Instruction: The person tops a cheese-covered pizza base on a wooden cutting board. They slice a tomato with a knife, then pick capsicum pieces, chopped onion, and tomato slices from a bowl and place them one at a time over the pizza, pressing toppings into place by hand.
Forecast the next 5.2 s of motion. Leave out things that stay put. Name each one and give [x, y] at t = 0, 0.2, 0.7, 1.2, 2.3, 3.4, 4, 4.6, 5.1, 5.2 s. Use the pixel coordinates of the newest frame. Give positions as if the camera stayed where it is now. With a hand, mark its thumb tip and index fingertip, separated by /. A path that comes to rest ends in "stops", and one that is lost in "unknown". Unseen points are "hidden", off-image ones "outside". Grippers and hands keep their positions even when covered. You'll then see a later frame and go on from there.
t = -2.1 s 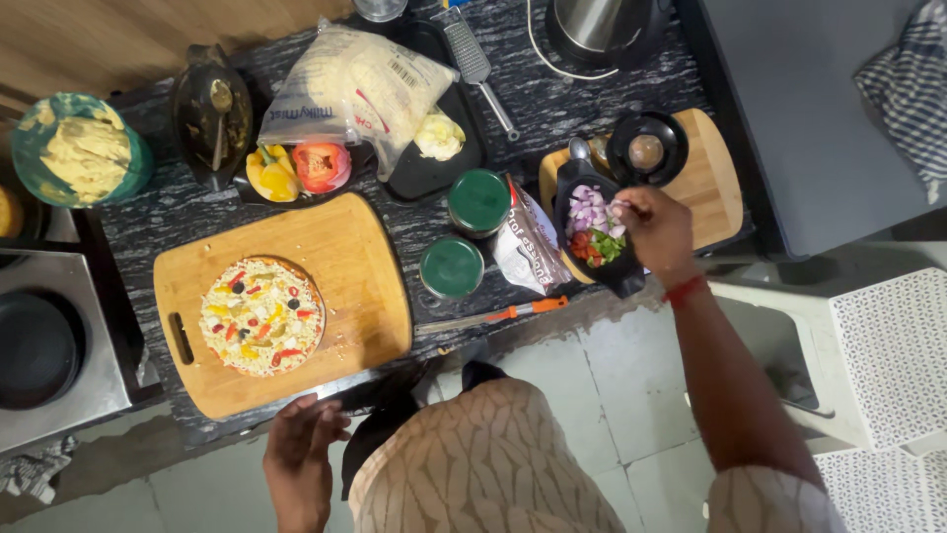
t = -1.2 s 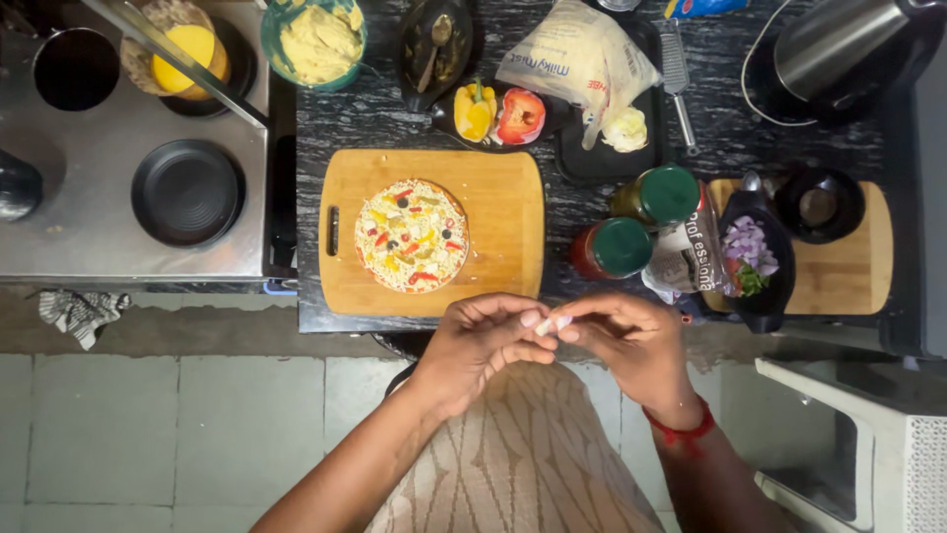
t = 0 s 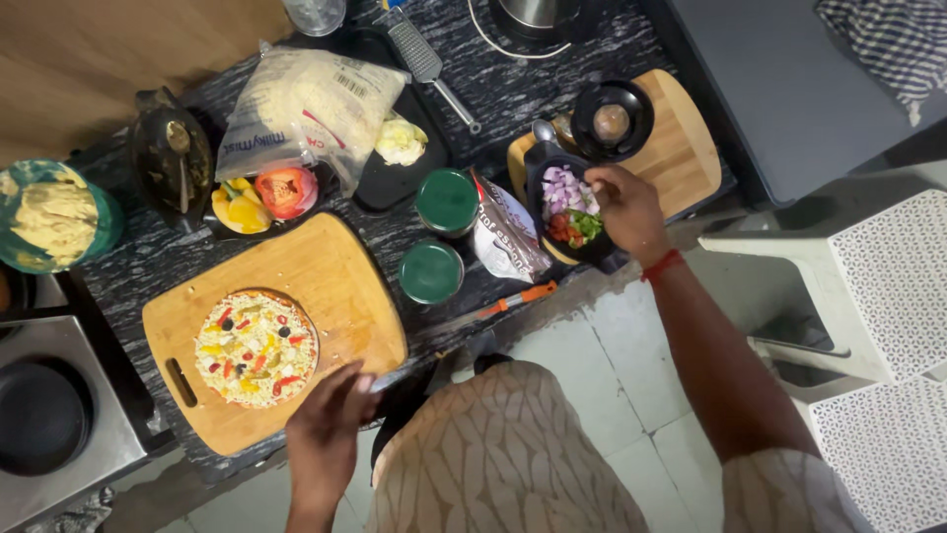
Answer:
layered purple onion chunk: hidden hidden hidden [557, 193] [353, 393] [305, 387] [281, 423] [294, 416] [317, 407] [335, 393]
small purple onion piece: hidden hidden hidden hidden hidden hidden [264, 327] [240, 343] stops
left hand: [364, 384]/[360, 367] [344, 422]/[339, 406] [353, 424]/[344, 410] [349, 421]/[341, 404] [348, 393]/[358, 383] [294, 391]/[304, 382] [271, 432]/[276, 423] [305, 412]/[316, 404] [328, 402]/[339, 396] [327, 400]/[334, 393]
right hand: [594, 182]/[590, 174] [587, 208]/[573, 196] [576, 212]/[567, 196] [575, 217]/[558, 207] [360, 385]/[355, 375] [318, 394]/[308, 396] [279, 313]/[282, 306] [290, 423]/[276, 414] [320, 413]/[307, 411] [333, 386]/[329, 381]

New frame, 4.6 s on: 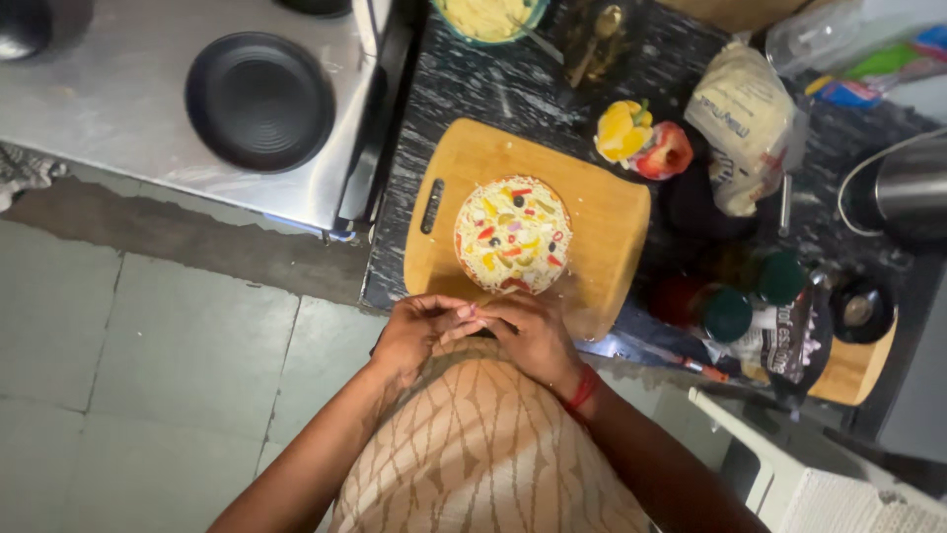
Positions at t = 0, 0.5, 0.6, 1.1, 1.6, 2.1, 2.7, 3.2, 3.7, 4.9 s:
large whitish onion piece: hidden hidden hidden hidden hidden hidden hidden hidden [717, 317] [775, 341]
left hand: [464, 311]/[471, 310] [472, 314]/[479, 315] [467, 310]/[472, 309] [457, 292]/[452, 285] [460, 259]/[448, 248] [437, 250]/[415, 243] [387, 313]/[358, 302] [392, 336]/[364, 326] [402, 337]/[375, 328] [427, 337]/[403, 332]
right hand: [480, 319]/[478, 304] [499, 329]/[491, 319] [511, 313]/[509, 305] [565, 233]/[586, 218] [566, 321]/[583, 305] [653, 389]/[664, 386] [729, 329]/[733, 318] [725, 332]/[726, 318] [712, 330]/[721, 304] [787, 352]/[784, 338]

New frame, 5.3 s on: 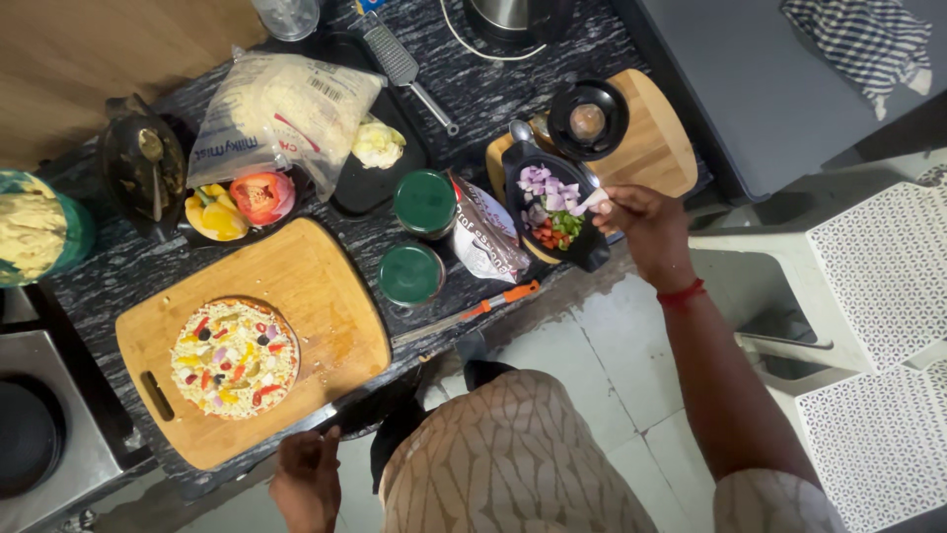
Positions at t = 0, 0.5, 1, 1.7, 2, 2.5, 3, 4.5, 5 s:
large whitish onion piece: [593, 200] hidden hidden hidden [551, 208] [551, 208] [551, 208] hidden hidden
pinch of chopped onion: hidden hidden hidden hidden hidden hidden [537, 190] [309, 426] [293, 417]
left hand: [336, 432]/[316, 440] [345, 430]/[328, 437] [347, 437]/[331, 444] [345, 437]/[329, 445] [345, 435]/[329, 442] [345, 448]/[331, 455] [349, 445]/[335, 453] [317, 422]/[325, 413] [283, 427]/[289, 418]
right hand: [602, 206]/[597, 194] [557, 212]/[541, 205] [549, 199]/[545, 195] [559, 189]/[554, 197] [561, 198]/[557, 190] [540, 176]/[538, 164] [538, 183]/[543, 174] [306, 444]/[292, 442] [316, 348]/[320, 340]

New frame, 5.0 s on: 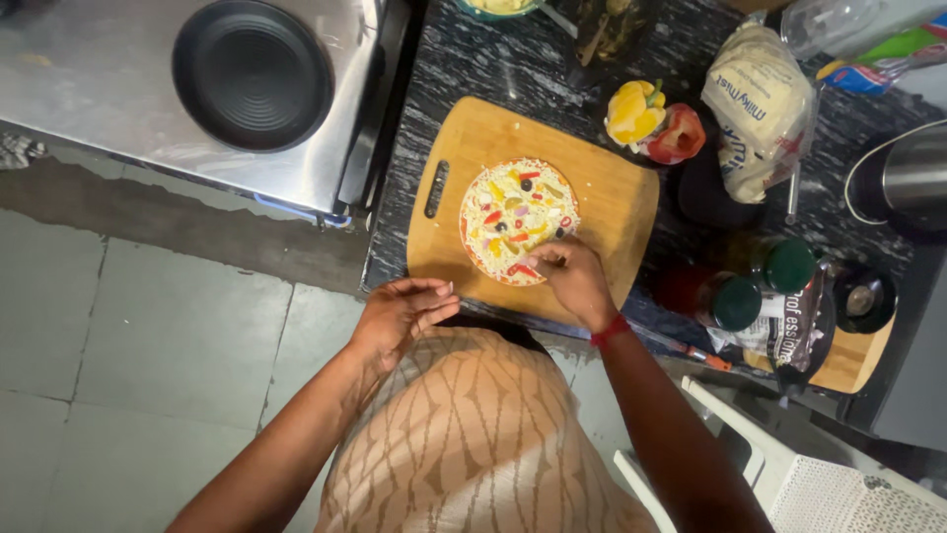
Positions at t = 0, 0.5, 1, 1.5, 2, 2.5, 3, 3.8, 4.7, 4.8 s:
pinch of chopped onion: [448, 289] [473, 302] [482, 294] [436, 274] [458, 281] [473, 289] [449, 278] [446, 291] [473, 299] [469, 295]
left hand: [436, 290]/[440, 286] [461, 301]/[468, 297] [471, 292]/[477, 286] [427, 274]/[435, 269] [448, 282]/[455, 273] [463, 289]/[471, 284] [439, 278]/[445, 268] [437, 291]/[441, 284] [466, 299]/[475, 293] [462, 295]/[471, 289]
right hand: [524, 258]/[525, 254] [509, 279]/[509, 267] [493, 305]/[493, 293] [500, 182]/[506, 178] [484, 263]/[481, 246] [490, 293]/[489, 288] [484, 281]/[480, 277] [510, 260]/[506, 240] [480, 301]/[485, 298] [478, 306]/[477, 298]

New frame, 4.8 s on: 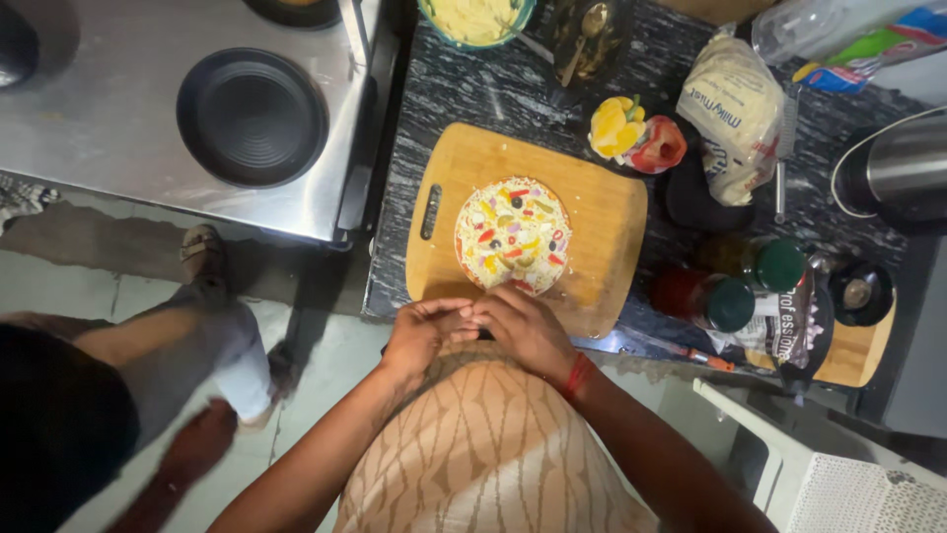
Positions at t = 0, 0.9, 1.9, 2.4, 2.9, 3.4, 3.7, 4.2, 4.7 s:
pinch of chopped onion: hidden hidden hidden hidden [762, 292] [610, 354] [561, 342] [535, 330] [475, 312]
left hand: [463, 311]/[471, 305] [458, 331]/[456, 323] [470, 386]/[464, 382] [492, 378]/[480, 376] [521, 362]/[512, 357] [597, 338]/[602, 333] [553, 337]/[564, 327] [532, 329]/[543, 315] [465, 316]/[472, 303]
right hand: [478, 321]/[477, 314] [528, 274]/[527, 258] [759, 302]/[760, 289] [737, 297]/[741, 287] [744, 295]/[760, 287] [628, 361]/[622, 348] [594, 343]/[579, 342] [558, 337]/[549, 329] [551, 255]/[554, 250]

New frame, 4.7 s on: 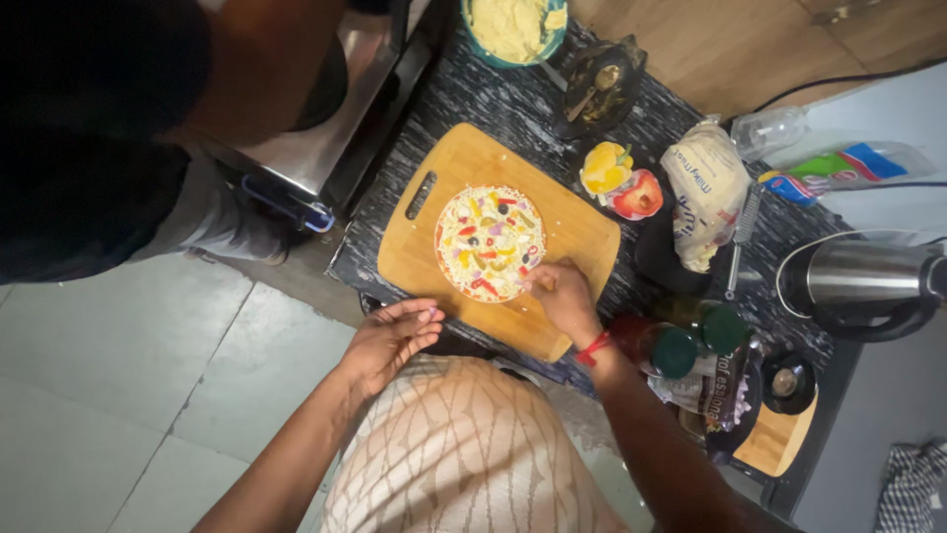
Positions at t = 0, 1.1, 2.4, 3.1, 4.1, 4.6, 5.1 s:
pinch of chopped onion: [435, 314] [470, 323] [435, 319] [499, 370] [716, 384] [726, 386] [766, 393]
left hand: [424, 314]/[434, 305] [463, 322]/[469, 316] [429, 320]/[436, 313] [484, 364]/[495, 346] unknown
right hand: [521, 278]/[525, 274] [488, 334]/[478, 320] [530, 236]/[524, 236] [527, 353]/[503, 351] [717, 386]/[723, 370] [723, 387]/[731, 376] [761, 398]/[761, 392]

